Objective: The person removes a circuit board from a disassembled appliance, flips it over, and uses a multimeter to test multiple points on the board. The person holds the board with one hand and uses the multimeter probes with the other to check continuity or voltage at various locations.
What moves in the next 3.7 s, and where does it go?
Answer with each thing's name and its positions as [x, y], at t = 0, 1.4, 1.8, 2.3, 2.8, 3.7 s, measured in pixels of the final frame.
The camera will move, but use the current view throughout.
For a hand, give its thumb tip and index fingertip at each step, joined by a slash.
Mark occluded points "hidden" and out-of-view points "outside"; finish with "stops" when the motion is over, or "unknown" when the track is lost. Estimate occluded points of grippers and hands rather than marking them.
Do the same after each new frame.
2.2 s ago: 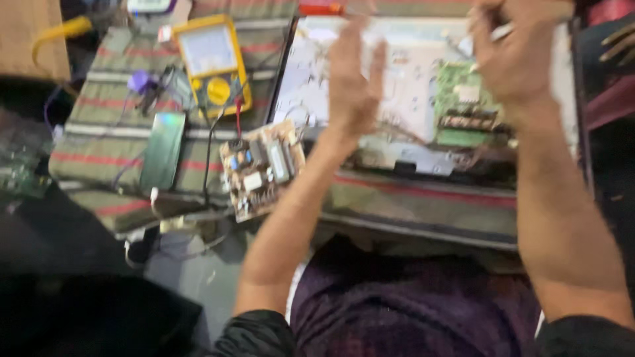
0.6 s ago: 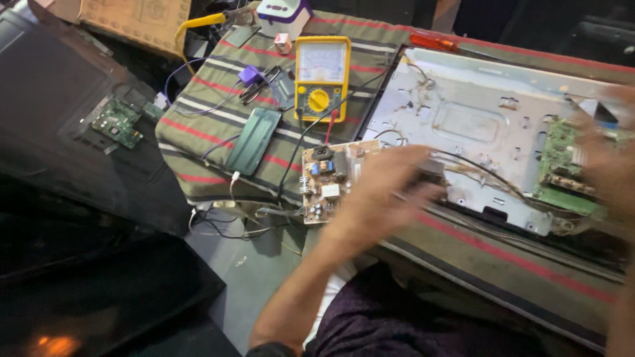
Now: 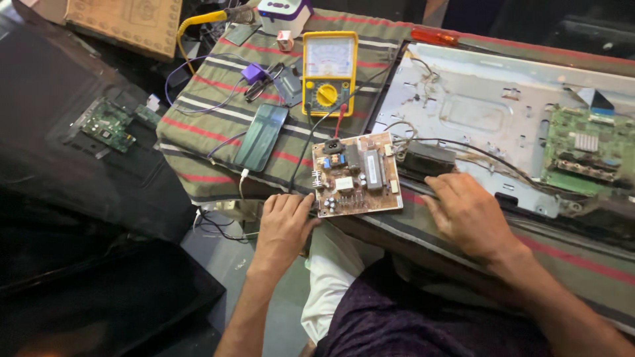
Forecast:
square power supply circuit board: [357, 175] [330, 173] [340, 190] [390, 199] [407, 199] [406, 209]
left hand: [317, 223]/[311, 196] [286, 184]/[299, 195] [301, 225]/[317, 228] [360, 238]/[374, 239] [367, 226]/[379, 232] [381, 249]/[378, 245]
right hand: [425, 203]/[428, 180] [460, 213]/[473, 188] [464, 208]/[474, 186] [473, 191]/[485, 167] [468, 191]/[483, 167] [473, 192]/[490, 169]

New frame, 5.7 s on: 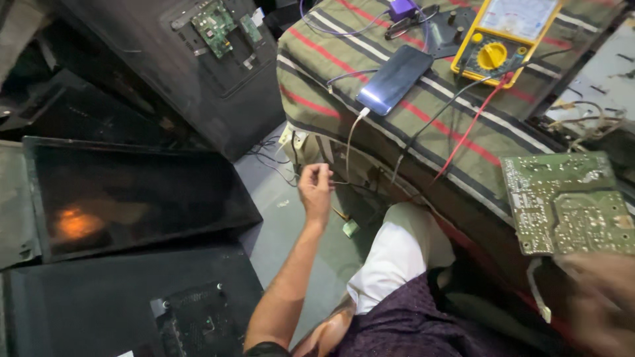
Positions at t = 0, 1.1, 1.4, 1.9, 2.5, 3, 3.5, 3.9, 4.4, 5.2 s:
square power supply circuit board: [568, 203] [568, 203] [568, 203] [568, 203] [547, 203] [624, 171] [460, 172] [502, 193] [504, 195] [502, 199]
black power cord: [405, 154] [559, 133] [595, 223] outside outside outside outside outside outside [591, 259]
left hand: [328, 158]/[330, 160] [448, 188]/[457, 169] [471, 289]/[492, 280] [434, 294]/[451, 286] [473, 251]/[494, 244] [508, 178]/[527, 168] [398, 190]/[397, 192] [466, 245]/[466, 240] [473, 254]/[471, 249] [481, 259]/[479, 252]

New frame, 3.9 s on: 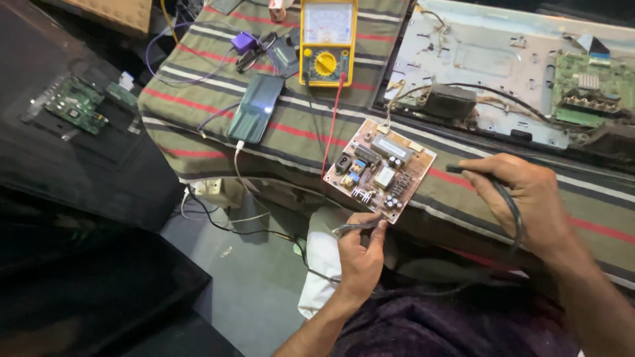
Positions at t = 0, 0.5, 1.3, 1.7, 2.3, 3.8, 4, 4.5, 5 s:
square power supply circuit board: [380, 169] [384, 170] [383, 175] [386, 180] [391, 176] [391, 188] [388, 185] [399, 141] [374, 108]
black power cord: [518, 233] [486, 227] [437, 199] [392, 195] [372, 198] [371, 216] [367, 224] [391, 210] [427, 200]
left hand: [384, 222]/[383, 217] [392, 227]/[389, 223] [398, 229]/[394, 223] [402, 225]/[398, 220] [389, 222]/[390, 210] [387, 237]/[391, 229] [384, 232]/[390, 225] [370, 195]/[371, 180] [337, 166]/[337, 147]
right hand: [470, 179]/[464, 165] [447, 183]/[440, 170] [407, 162]/[398, 148] [389, 156]/[383, 154] [371, 154]/[367, 151] [368, 172]/[364, 165] [362, 170]/[359, 164] [425, 120]/[414, 114] [428, 112]/[428, 101]

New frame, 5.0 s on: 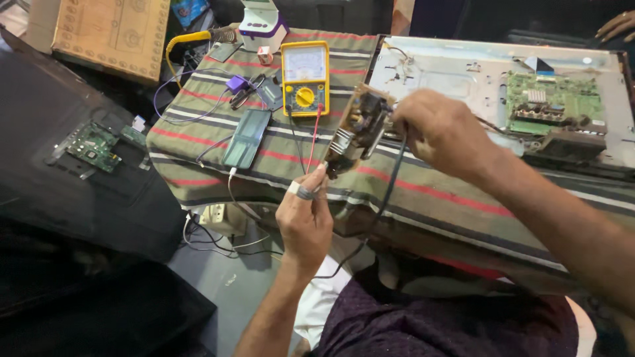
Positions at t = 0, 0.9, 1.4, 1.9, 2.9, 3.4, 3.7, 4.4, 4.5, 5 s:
square power supply circuit board: [357, 131] [415, 183] [421, 173] [426, 180] [425, 173] stops
black power cord: [385, 198] [362, 242] stops
multimeter probe with red lead: [314, 141] [314, 141] [314, 141] [314, 141] [316, 194] [297, 256] [348, 272] [404, 248] [412, 243] [499, 243]
multimeter probe with black lead: [296, 142] [296, 142] [296, 142] [296, 142] [312, 186] [305, 260] [342, 264] [405, 252] [413, 247] [507, 254]
left hand: [328, 183]/[325, 167] [413, 261]/[421, 242] [472, 237]/[477, 222] [485, 236]/[481, 241] [330, 226]/[330, 226] [282, 205]/[298, 196] [276, 202]/[294, 194] [257, 216]/[272, 207] [261, 220]/[275, 211] [279, 222]/[263, 206]
right hand: [406, 131]/[404, 122] [460, 200]/[457, 179] [444, 153]/[443, 147] [522, 184]/[507, 188] [429, 256]/[420, 246] [322, 330]/[314, 323] outside outside/[621, 344] outside/[627, 333] [606, 297]/[548, 260]

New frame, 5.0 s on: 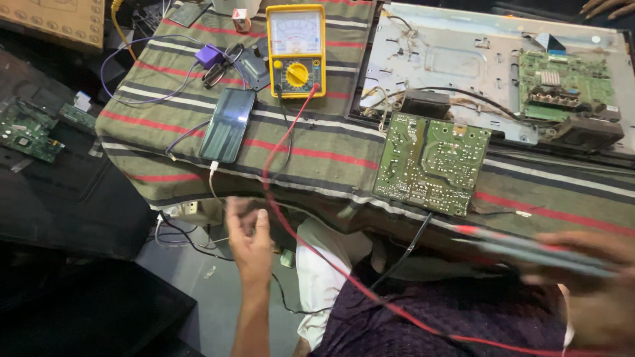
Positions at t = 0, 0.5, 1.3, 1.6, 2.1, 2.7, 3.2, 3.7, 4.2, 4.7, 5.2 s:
multimeter probe with red lead: [526, 245] [411, 277] [378, 199] [325, 154] [349, 142] [351, 138] [352, 136] stops
multimeter probe with black lead: [541, 260] [415, 283] [442, 231] [418, 237] [413, 214] [420, 195] [419, 186] [416, 188] [414, 184] stops
left hand: [261, 213]/[242, 196] [388, 265]/[400, 242] [364, 190]/[350, 182] [343, 133]/[353, 119] [372, 133]/[373, 130] [375, 130]/[378, 132] [377, 129]/[381, 132] stops
right hand: [602, 283]/[544, 246] [414, 303]/[404, 260] [428, 229]/[435, 212] [408, 222]/[413, 213] [404, 206]/[413, 197] [412, 195]/[417, 183] [412, 188]/[415, 170] [408, 191]/[412, 173] stops

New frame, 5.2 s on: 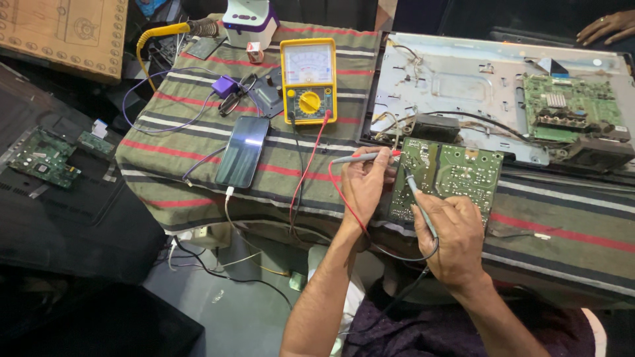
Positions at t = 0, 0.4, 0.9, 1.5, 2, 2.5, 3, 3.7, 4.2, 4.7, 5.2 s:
multimeter probe with red lead: [361, 157] [362, 157] [363, 157] [363, 157] [349, 183] [353, 225] [349, 224] [341, 224] [342, 224] [368, 181] [382, 186]
multimeter probe with black lead: [422, 206] [428, 209] [426, 208] [430, 208] [490, 222] [518, 259] [522, 295] [512, 300] [516, 299] [523, 295] [524, 291]
left hand: [385, 151]/[390, 153] [385, 151]/[390, 153] [386, 152]/[391, 154] [387, 152]/[391, 153] [368, 169]/[369, 160] [370, 211]/[366, 196] [366, 211]/[362, 196] [355, 212]/[352, 197] [357, 211]/[354, 196] [387, 173]/[388, 160] [401, 181]/[402, 167]
right hand: [413, 211]/[416, 191] [420, 211]/[423, 193] [417, 212]/[420, 191] [424, 211]/[426, 192] [482, 217]/[486, 205] [513, 252]/[517, 235] [509, 262]/[522, 266] [488, 266]/[495, 255] [486, 262]/[491, 256] [489, 260]/[494, 253] [490, 258]/[491, 250]

